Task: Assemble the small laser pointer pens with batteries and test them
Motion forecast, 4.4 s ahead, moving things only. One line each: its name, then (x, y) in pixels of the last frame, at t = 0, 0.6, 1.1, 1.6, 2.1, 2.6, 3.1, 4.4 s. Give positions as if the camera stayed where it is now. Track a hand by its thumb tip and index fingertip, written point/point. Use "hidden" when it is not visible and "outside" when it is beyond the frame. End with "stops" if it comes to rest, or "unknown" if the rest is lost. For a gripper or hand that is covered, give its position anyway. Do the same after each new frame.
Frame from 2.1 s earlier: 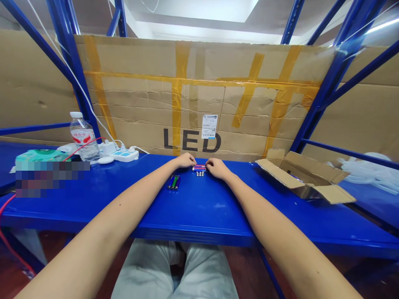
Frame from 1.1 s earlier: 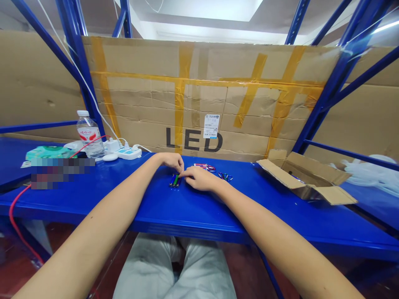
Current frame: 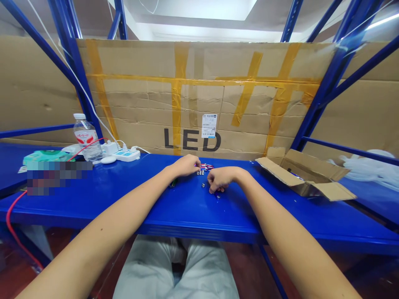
purple laser pointer pen: (214, 190) (214, 189) (210, 171) (209, 173) (206, 174) (207, 171) stops
left hand: (199, 169)/(200, 170) (195, 174)/(195, 175) (193, 176)/(194, 174) (191, 177)/(192, 177) (195, 170)/(195, 170) (205, 166)/(209, 167) (198, 167)/(202, 169) (206, 166)/(208, 167)
right hand: (212, 194)/(214, 190) (215, 193)/(215, 190) (211, 174)/(212, 171) (209, 170)/(206, 169) (207, 174)/(207, 173) (204, 175)/(208, 177) (210, 179)/(203, 178) (208, 179)/(207, 178)

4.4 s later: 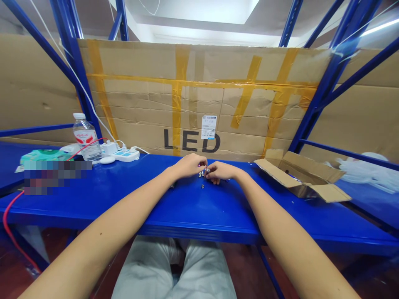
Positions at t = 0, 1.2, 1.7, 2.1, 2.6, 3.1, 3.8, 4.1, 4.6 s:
purple laser pointer pen: (208, 171) (209, 171) (208, 171) (209, 170) (208, 170) (209, 169) (204, 164) stops
silver button battery: (203, 186) (203, 186) (203, 186) (203, 186) (203, 186) (203, 182) (200, 160) (201, 157) hidden
left hand: (205, 167)/(207, 168) (196, 180)/(194, 177) (207, 166)/(209, 167) (209, 169)/(213, 171) (203, 172)/(205, 174) (201, 184)/(203, 185) (201, 164)/(201, 165) (199, 161)/(199, 161) (197, 163)/(198, 164)
right hand: (207, 179)/(206, 179) (208, 179)/(206, 178) (206, 177)/(209, 179) (205, 177)/(210, 178) (206, 178)/(209, 179) (208, 179)/(209, 180) (203, 168)/(203, 171) (204, 167)/(201, 162) (206, 163)/(204, 164)

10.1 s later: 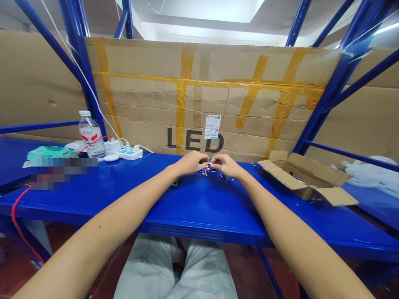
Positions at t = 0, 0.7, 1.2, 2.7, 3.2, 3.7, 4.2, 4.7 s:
purple laser pointer pen: (210, 162) (211, 161) (211, 158) (202, 151) (204, 154) (203, 154) (205, 153) (209, 154)
small pen end cap: hidden hidden hidden (216, 177) (211, 159) (211, 155) (211, 154) hidden
left hand: (208, 164)/(206, 167) (208, 164)/(208, 166) (213, 173)/(216, 155) (211, 157)/(204, 148) (207, 157)/(207, 156) (209, 154)/(207, 159) (208, 154)/(208, 156) (207, 160)/(210, 158)
right hand: (208, 166)/(211, 166) (210, 163)/(216, 170) (209, 155)/(213, 156) (216, 178)/(219, 176) (208, 161)/(213, 163) (210, 154)/(214, 156) (212, 155)/(216, 159) (213, 157)/(212, 161)

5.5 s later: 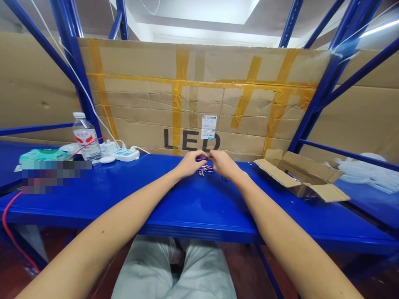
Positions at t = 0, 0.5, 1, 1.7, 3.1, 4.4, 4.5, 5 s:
left hand: (206, 162)/(210, 159) (204, 162)/(207, 159) (207, 158)/(205, 158) (183, 135)/(198, 146) (185, 137)/(201, 145) (182, 138)/(196, 144) stops
right hand: (211, 159)/(209, 161) (212, 157)/(212, 160) (209, 160)/(208, 159) (203, 158)/(206, 162) (202, 165)/(208, 170) (203, 163)/(207, 168) (202, 163)/(208, 168) (203, 162)/(203, 164)

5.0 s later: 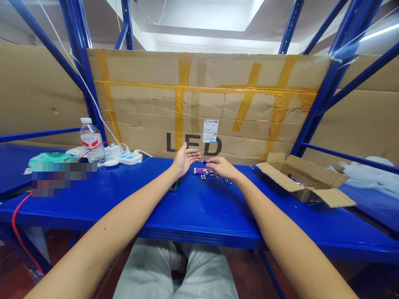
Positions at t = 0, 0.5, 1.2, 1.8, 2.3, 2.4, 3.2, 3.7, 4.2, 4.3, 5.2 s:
purple laser pointer pen: (207, 163) (208, 162) (210, 158) (211, 155) (210, 163) (209, 158) (209, 165) (209, 157) (207, 160) (207, 161) (204, 162)
left hand: (185, 142)/(199, 148) (183, 141)/(199, 147) (185, 142)/(199, 149) (186, 142)/(199, 150) (187, 142)/(199, 150) (186, 143)/(199, 151) (186, 142)/(199, 151) (199, 148)/(202, 154) (204, 157)/(202, 160) (204, 157)/(202, 158) (198, 162)/(199, 162)
right hand: (205, 165)/(205, 168) (210, 161)/(207, 167) (210, 158)/(213, 167) (212, 157)/(211, 164) (209, 162)/(210, 168) (210, 160)/(210, 166) (208, 164)/(211, 172) (209, 159)/(207, 163) (212, 164)/(212, 160) (211, 162)/(213, 161) (211, 163)/(211, 165)

